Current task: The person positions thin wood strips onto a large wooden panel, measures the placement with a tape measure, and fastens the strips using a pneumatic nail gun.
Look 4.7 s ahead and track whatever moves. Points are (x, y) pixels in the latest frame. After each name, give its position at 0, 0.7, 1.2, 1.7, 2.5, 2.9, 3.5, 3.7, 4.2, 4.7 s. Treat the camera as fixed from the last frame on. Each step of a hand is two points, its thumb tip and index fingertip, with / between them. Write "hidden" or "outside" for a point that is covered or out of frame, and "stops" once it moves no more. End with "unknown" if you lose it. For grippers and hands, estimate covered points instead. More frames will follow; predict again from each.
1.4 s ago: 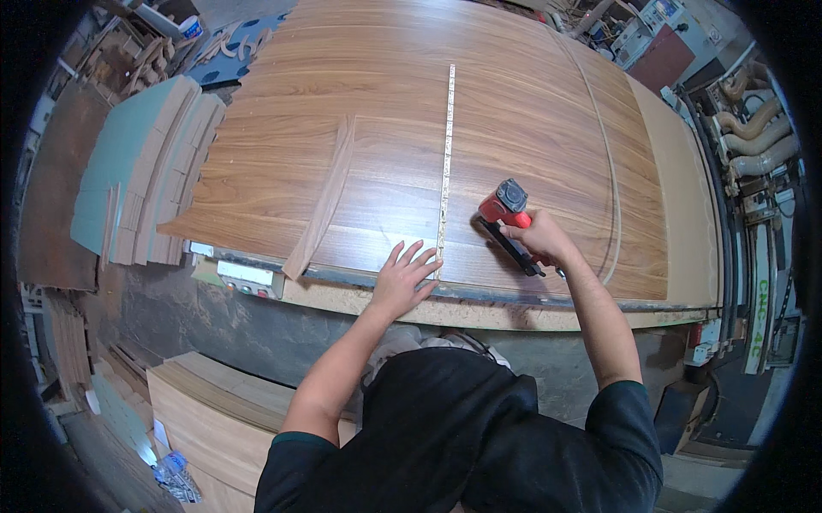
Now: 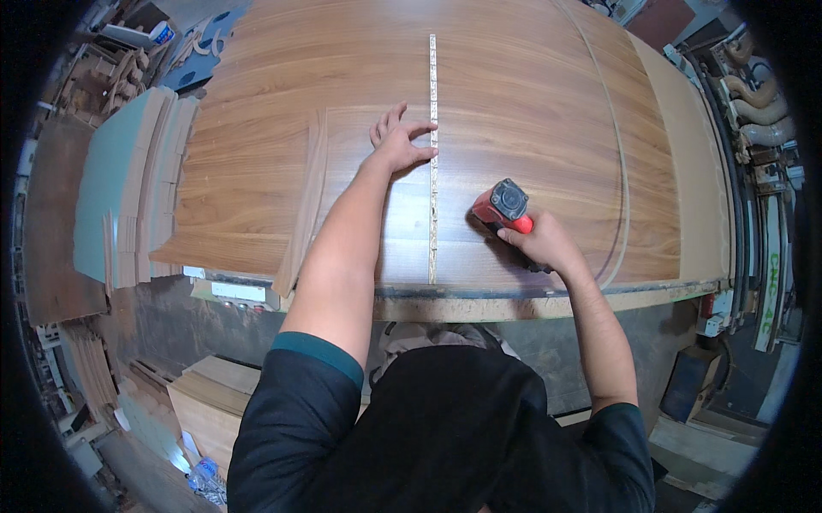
red pneumatic nail gun: (502, 214) (479, 182) (476, 184) (474, 184) (475, 157) (480, 149) (470, 131) (473, 130) (472, 109) (470, 109)
right hand: (501, 232)/(514, 228) (474, 200)/(486, 203) (473, 199)/(488, 201) (473, 202)/(489, 201) (472, 172)/(487, 173) (478, 165)/(491, 166) (468, 144)/(485, 147) (471, 143)/(487, 145) (470, 122)/(489, 131) (468, 122)/(482, 126)

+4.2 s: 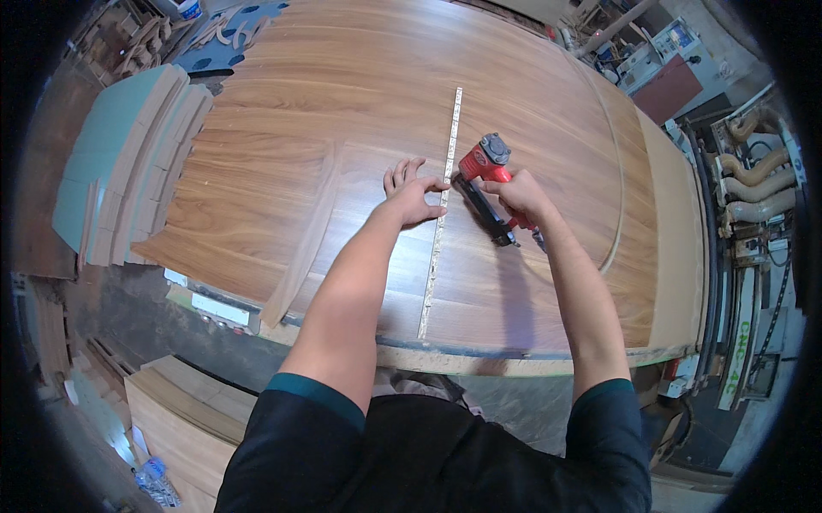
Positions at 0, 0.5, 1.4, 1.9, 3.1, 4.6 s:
red pneumatic nail gun: (485, 173) (483, 172) (485, 152) (485, 153) (485, 131) (486, 113)
right hand: (481, 185)/(496, 197) (479, 185)/(491, 190) (481, 164)/(494, 170) (481, 162)/(491, 166) (479, 139)/(499, 150) (481, 122)/(498, 131)

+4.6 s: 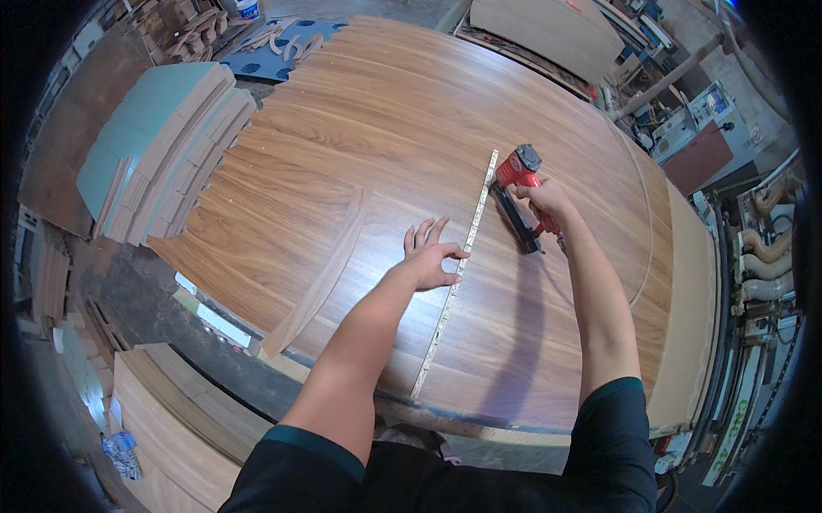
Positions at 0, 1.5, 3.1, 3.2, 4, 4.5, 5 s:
red pneumatic nail gun: (519, 181) (525, 164) (588, 274) (575, 318) (561, 355) stops
thin marked measuring strip: hidden (461, 269) (458, 281) (453, 275) (456, 270) (519, 310) (561, 324)
right hand: (512, 189)/(529, 201) (516, 170)/(529, 181) (582, 290)/(590, 291) (576, 337)/(584, 326) (565, 364)/(575, 346) stops

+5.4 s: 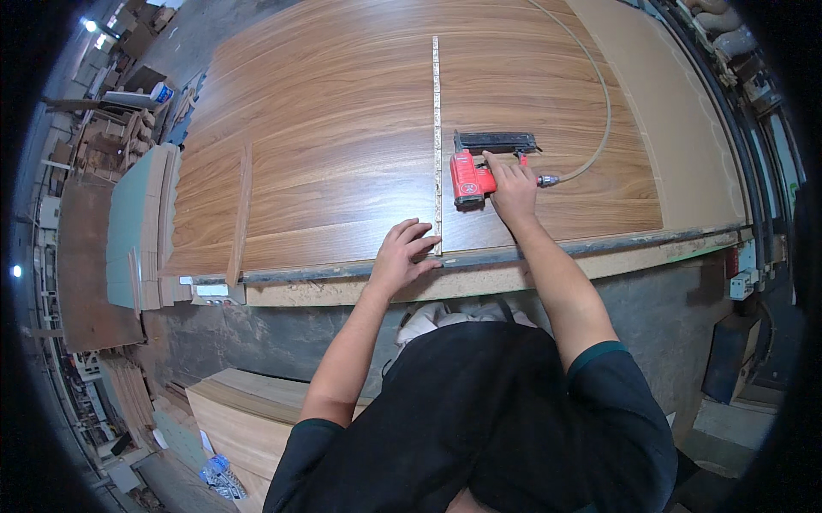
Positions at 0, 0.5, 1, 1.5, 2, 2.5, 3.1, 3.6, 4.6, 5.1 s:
red pneumatic nail gun: (478, 172) (482, 171) (482, 171) (482, 170) (483, 169) (486, 171) (496, 178) (495, 224) (485, 211) (486, 210)
left hand: (439, 264)/(438, 237) (449, 246)/(436, 232) (451, 249)/(436, 227) (449, 259)/(446, 213) (452, 259)/(449, 211) (454, 253)/(451, 210) stops
right hand: (497, 177)/(488, 150) (496, 174)/(490, 152) (497, 175)/(491, 152) (499, 177)/(491, 151) (502, 179)/(493, 151) (505, 180)/(494, 152) (518, 194)/(507, 161) (501, 245)/(508, 232) (487, 232)/(499, 224) (485, 231)/(498, 223)

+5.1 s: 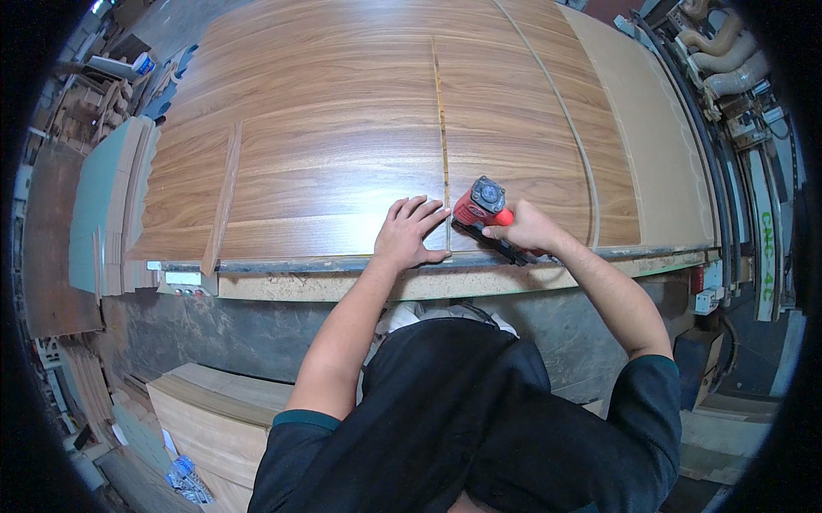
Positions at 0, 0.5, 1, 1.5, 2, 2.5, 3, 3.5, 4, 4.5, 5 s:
red pneumatic nail gun: (484, 213) (482, 211) (485, 213) (490, 198) (483, 190) (482, 187) (486, 177) (479, 163) (482, 156) (475, 144) (475, 142)
right hand: (484, 234)/(494, 227) (484, 234)/(496, 229) (487, 234)/(498, 226) (491, 220)/(499, 211) (486, 209)/(497, 205) (485, 208)/(499, 203) (489, 197)/(501, 193) (481, 181)/(490, 175) (483, 174)/(492, 169) (477, 161)/(489, 157) (477, 158)/(489, 154)

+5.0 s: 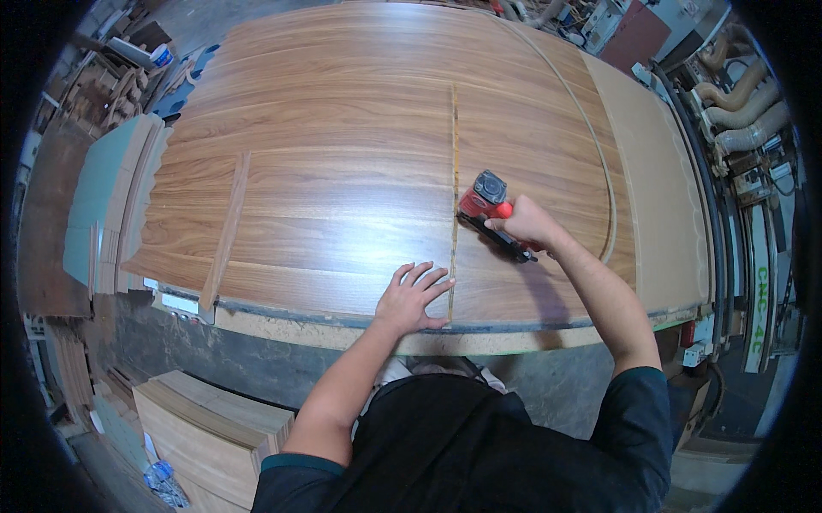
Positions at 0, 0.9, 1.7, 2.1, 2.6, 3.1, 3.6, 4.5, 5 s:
red pneumatic nail gun: (487, 206) (487, 187) (489, 171) (487, 163) (489, 151) (486, 144) (489, 129) (486, 126) (486, 112)
right hand: (487, 226)/(499, 219) (487, 205)/(493, 199) (490, 186)/(499, 184) (488, 179)/(497, 177) (487, 166)/(500, 169) (486, 158)/(498, 157) (488, 141)/(501, 142) (485, 138)/(498, 140) (484, 122)/(497, 125)

